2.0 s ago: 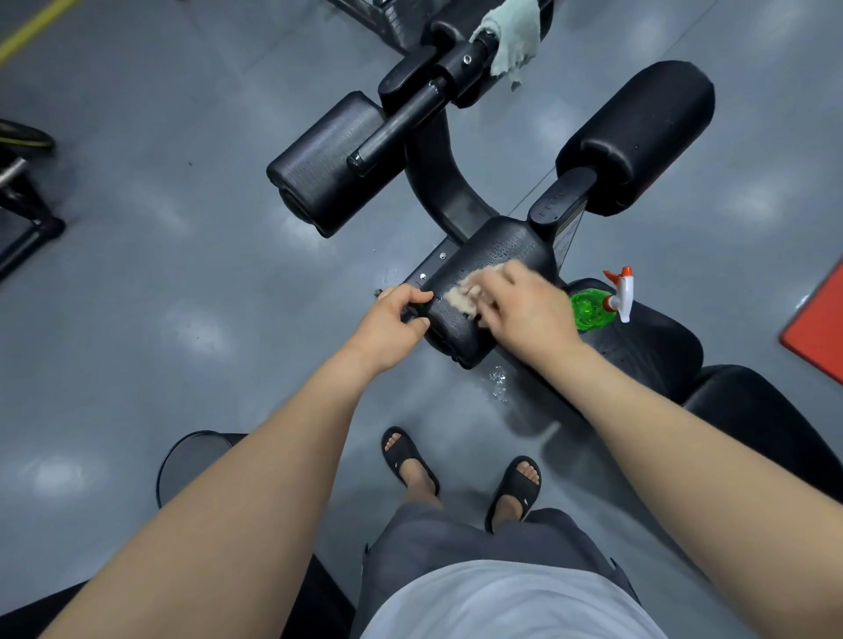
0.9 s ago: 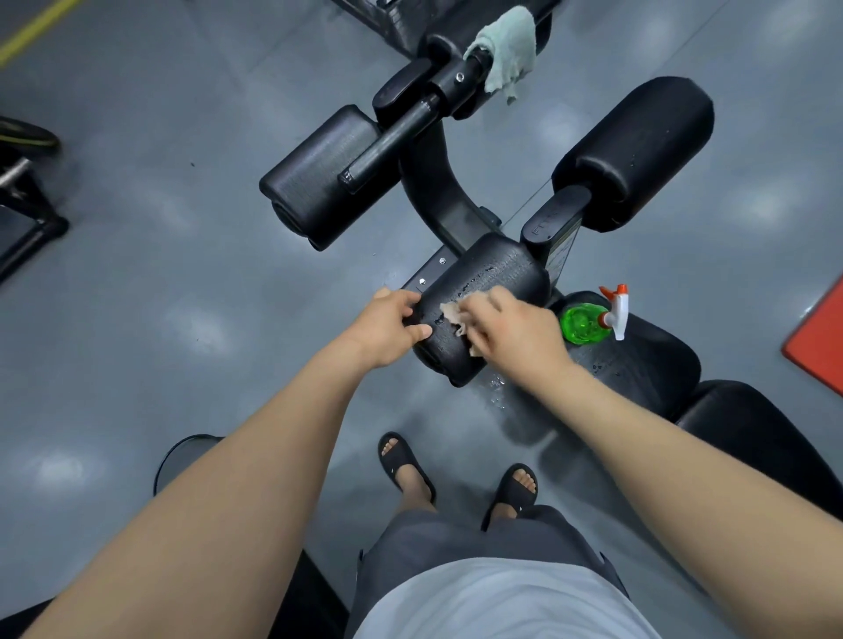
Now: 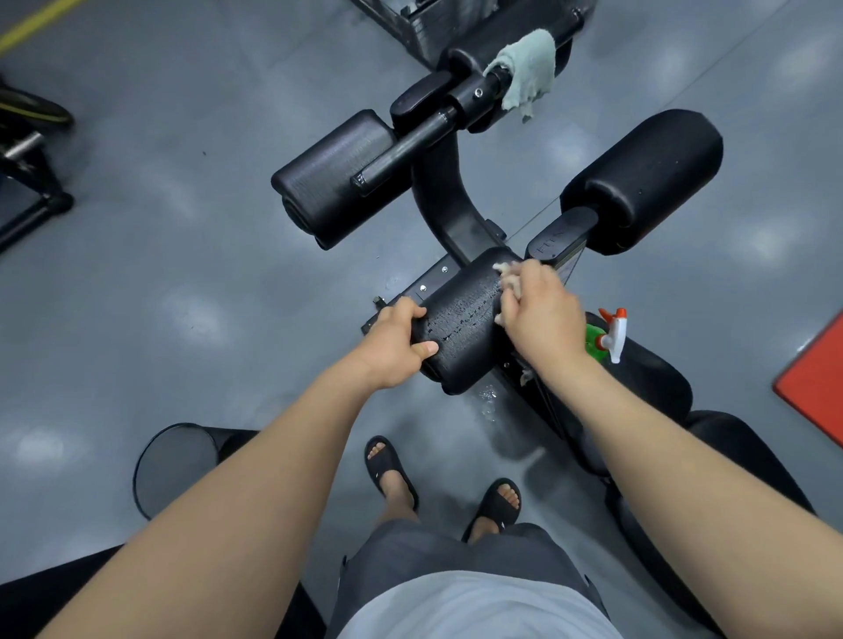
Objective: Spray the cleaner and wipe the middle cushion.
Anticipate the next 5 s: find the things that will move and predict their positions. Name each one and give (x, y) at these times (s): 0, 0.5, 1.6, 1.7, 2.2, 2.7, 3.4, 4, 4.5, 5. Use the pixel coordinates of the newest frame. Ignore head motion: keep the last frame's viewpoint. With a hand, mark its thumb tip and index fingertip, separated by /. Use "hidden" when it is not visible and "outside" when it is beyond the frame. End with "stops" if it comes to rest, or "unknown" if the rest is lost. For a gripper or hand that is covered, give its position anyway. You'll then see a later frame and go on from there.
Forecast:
beige wiping cloth: (510, 279) (513, 274) (479, 303) (459, 326) (465, 317) (458, 317) (448, 330) (473, 305) (464, 297) (480, 293)
left hand: (433, 346)/(421, 314) (436, 350)/(422, 316) (440, 357)/(422, 318) (440, 359)/(422, 318) (442, 359)/(423, 319) (435, 359)/(426, 320) (410, 348)/(411, 322) stops
right hand: (508, 287)/(519, 278) (519, 276)/(526, 271) (479, 303)/(484, 294) (461, 327)/(462, 314) (468, 320)/(469, 312) (462, 320)/(468, 317) (451, 341)/(462, 324) (476, 296)/(493, 301) (466, 304)/(470, 297) (478, 287)/(486, 282)

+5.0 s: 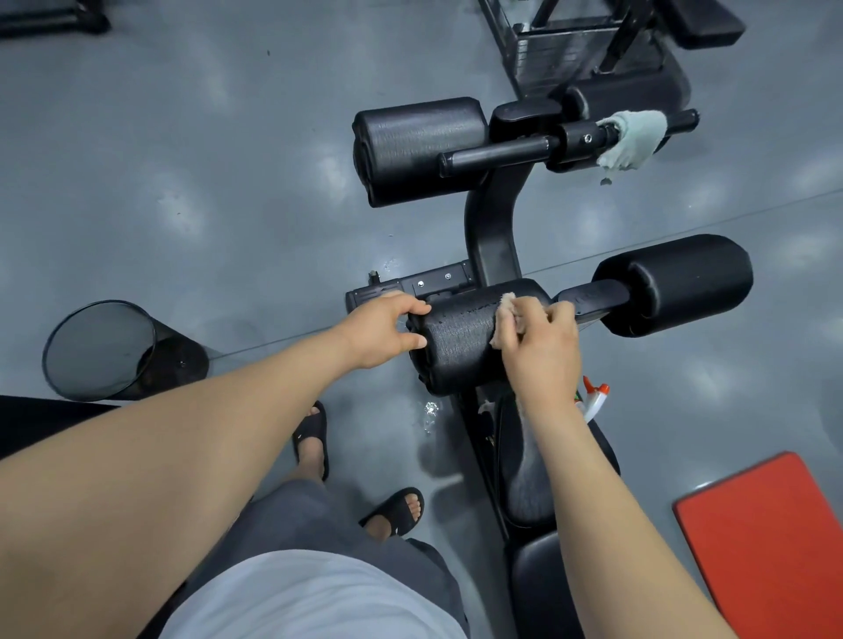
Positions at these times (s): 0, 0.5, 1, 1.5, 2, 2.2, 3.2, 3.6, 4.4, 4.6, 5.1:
beige wiping cloth: (504, 316) (506, 319) (491, 334) (508, 337) (511, 316) (540, 297) (539, 292) (489, 311) (462, 327) (473, 314) (489, 315)
left hand: (420, 340)/(424, 309) (423, 343)/(426, 312) (422, 346)/(426, 315) (426, 351)/(428, 317) (425, 355)/(428, 320) (425, 356)/(427, 323) (431, 372)/(425, 305) (431, 374)/(423, 310) (429, 366)/(418, 305) (426, 368)/(419, 311) (428, 374)/(419, 318)
right hand: (507, 310)/(514, 308) (509, 316)/(513, 297) (492, 344)/(500, 321) (509, 346)/(522, 320) (512, 353)/(503, 315) (539, 333)/(540, 300) (542, 318)/(533, 299) (499, 350)/(475, 315) (456, 334)/(476, 328) (466, 323)/(484, 314) (486, 319)/(507, 324)

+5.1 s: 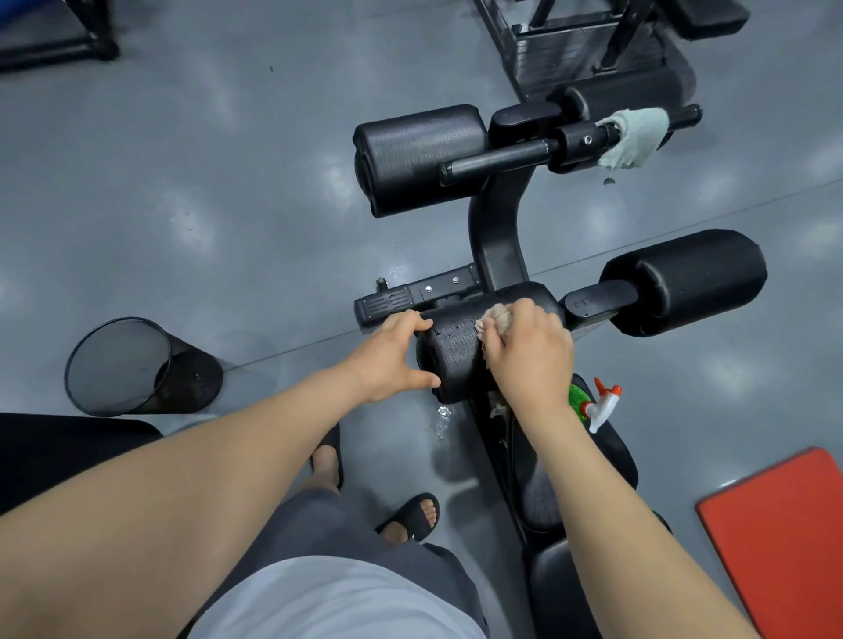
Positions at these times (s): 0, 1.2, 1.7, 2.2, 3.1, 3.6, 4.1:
beige wiping cloth: (495, 321) (518, 331) (506, 350) (523, 345) (542, 319) (504, 329) (496, 334)
left hand: (436, 382)/(425, 326) (447, 366)/(433, 304) (446, 368)/(433, 306) (446, 369)/(433, 307) (452, 387)/(436, 318) stops
right hand: (492, 325)/(513, 329) (516, 345)/(519, 325) (497, 365)/(510, 365) (525, 348)/(530, 340) (545, 325)/(546, 310) (514, 337)/(510, 316) (495, 347)/(500, 321)

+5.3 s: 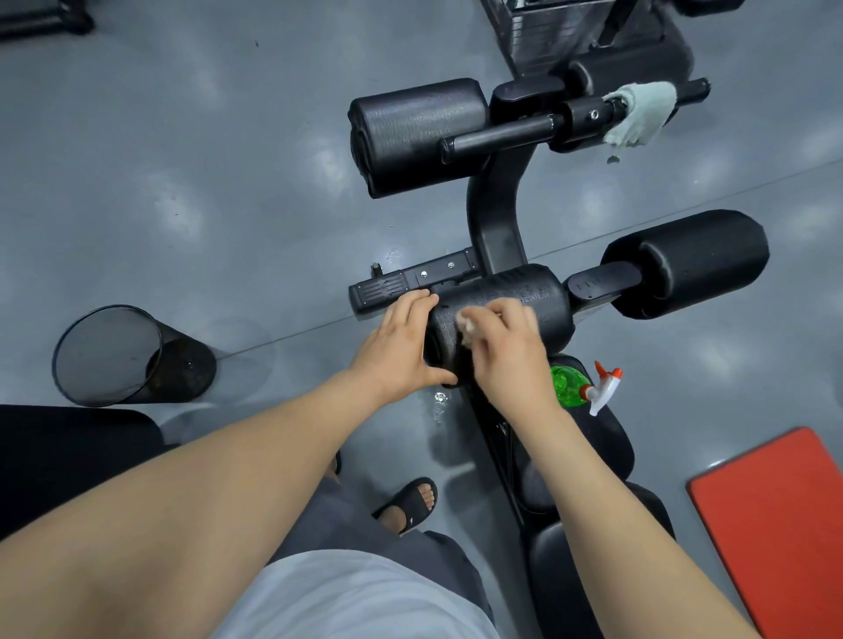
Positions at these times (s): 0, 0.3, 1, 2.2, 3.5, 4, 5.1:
beige wiping cloth: (466, 327) (453, 336) (499, 298) (535, 288) (529, 298) (526, 300) (492, 312)
left hand: (456, 380)/(430, 294) (456, 385)/(431, 297) (456, 364)/(433, 300) (462, 386)/(439, 295) (451, 359)/(444, 301) (454, 365)/(441, 293) (454, 378)/(445, 300)
right hand: (480, 331)/(469, 317) (467, 343)/(455, 325) (497, 322)/(493, 301) (539, 294)/(537, 284) (531, 301)/(534, 289) (536, 308)/(528, 290) (502, 327)/(491, 306)

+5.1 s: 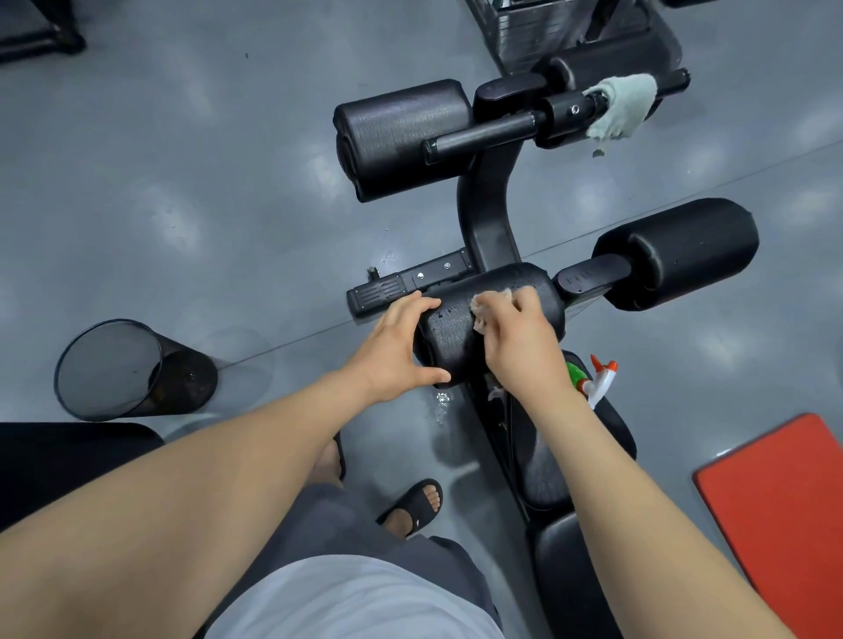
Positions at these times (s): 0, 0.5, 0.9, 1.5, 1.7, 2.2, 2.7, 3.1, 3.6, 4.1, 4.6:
beige wiping cloth: (482, 310) (473, 320) (466, 321) (484, 312) (485, 323) (507, 326) (498, 330) (503, 308) (511, 312) (477, 335) (482, 343)
left hand: (447, 377)/(436, 300) (449, 381)/(421, 293) (450, 384)/(424, 297) (439, 351)/(421, 304) (444, 356)/(427, 309) (451, 373)/(435, 317) (452, 376)/(436, 320) (451, 378)/(437, 325) (452, 380)/(440, 328) stops
right hand: (493, 324)/(481, 304) (483, 333)/(471, 313) (478, 334)/(464, 314) (486, 326)/(482, 311) (494, 339)/(485, 313) (514, 337)/(509, 315) (507, 334)/(501, 315) (509, 320)/(507, 301) (519, 323)/(516, 303) (482, 349)/(478, 331) (487, 357)/(480, 337)

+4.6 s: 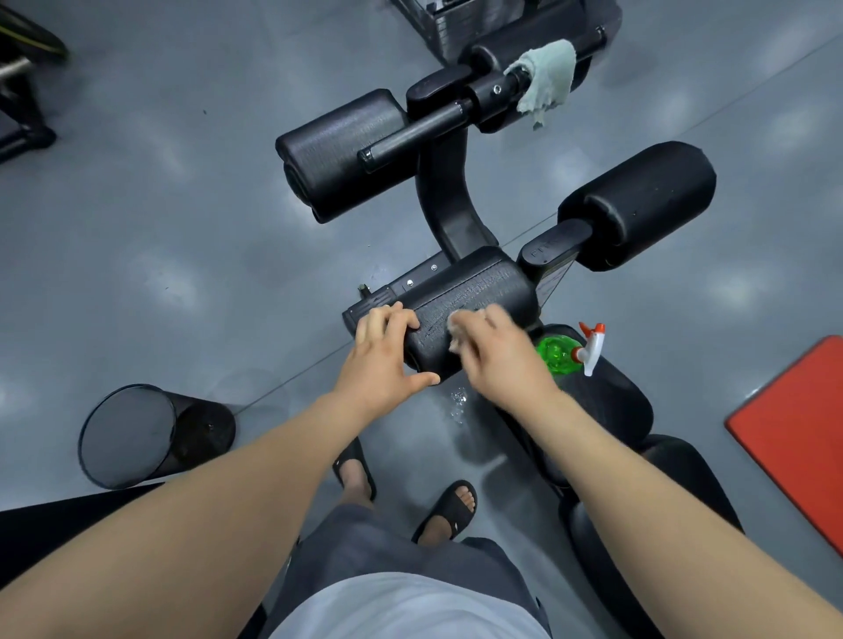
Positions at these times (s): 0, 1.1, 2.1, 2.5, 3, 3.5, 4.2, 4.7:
beige wiping cloth: (456, 331) (482, 275) (481, 273) (464, 325) (541, 315) (561, 300) (566, 240) (567, 255)
left hand: (437, 379)/(415, 326) (422, 331)/(407, 303) (429, 367)/(421, 329) (424, 360)/(422, 321) (533, 328)/(525, 312) (535, 280)/(554, 283) (533, 202)/(572, 197) (548, 243)/(562, 235)
right hand: (464, 343)/(454, 326) (483, 288)/(477, 259) (491, 276)/(489, 278) (470, 335)/(464, 326) (560, 294)/(560, 296) (592, 308)/(588, 297) (585, 276)/(597, 262) (613, 322)/(611, 311)

